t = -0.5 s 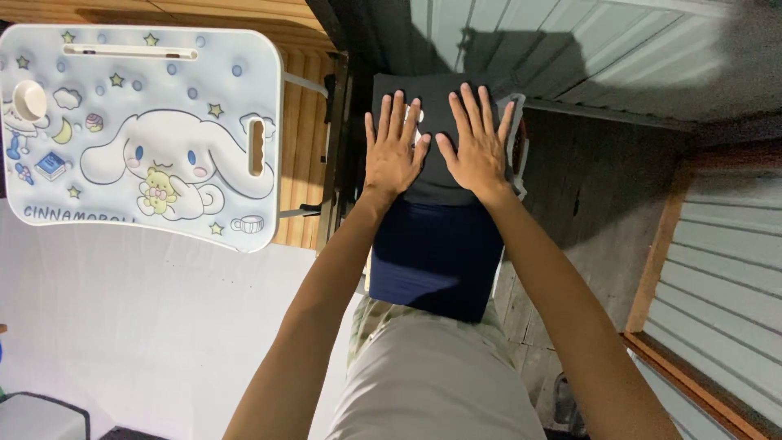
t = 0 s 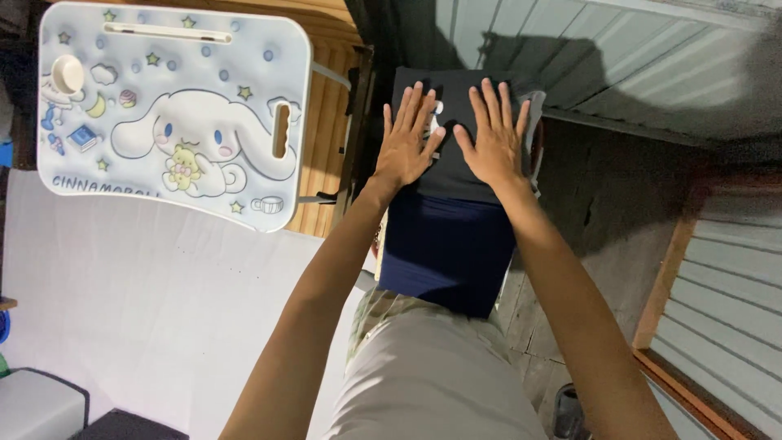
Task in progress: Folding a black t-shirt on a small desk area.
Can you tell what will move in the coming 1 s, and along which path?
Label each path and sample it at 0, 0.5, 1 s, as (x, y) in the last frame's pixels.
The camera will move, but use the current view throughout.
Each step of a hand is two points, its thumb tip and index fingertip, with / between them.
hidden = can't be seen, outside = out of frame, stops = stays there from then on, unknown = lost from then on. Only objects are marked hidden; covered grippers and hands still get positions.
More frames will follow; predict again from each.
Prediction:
left hand: (441, 130)/(431, 91) (448, 246)/(444, 209) (434, 248)/(423, 209)
right hand: (458, 129)/(475, 90) (463, 221)/(478, 190) (462, 217)/(477, 185)

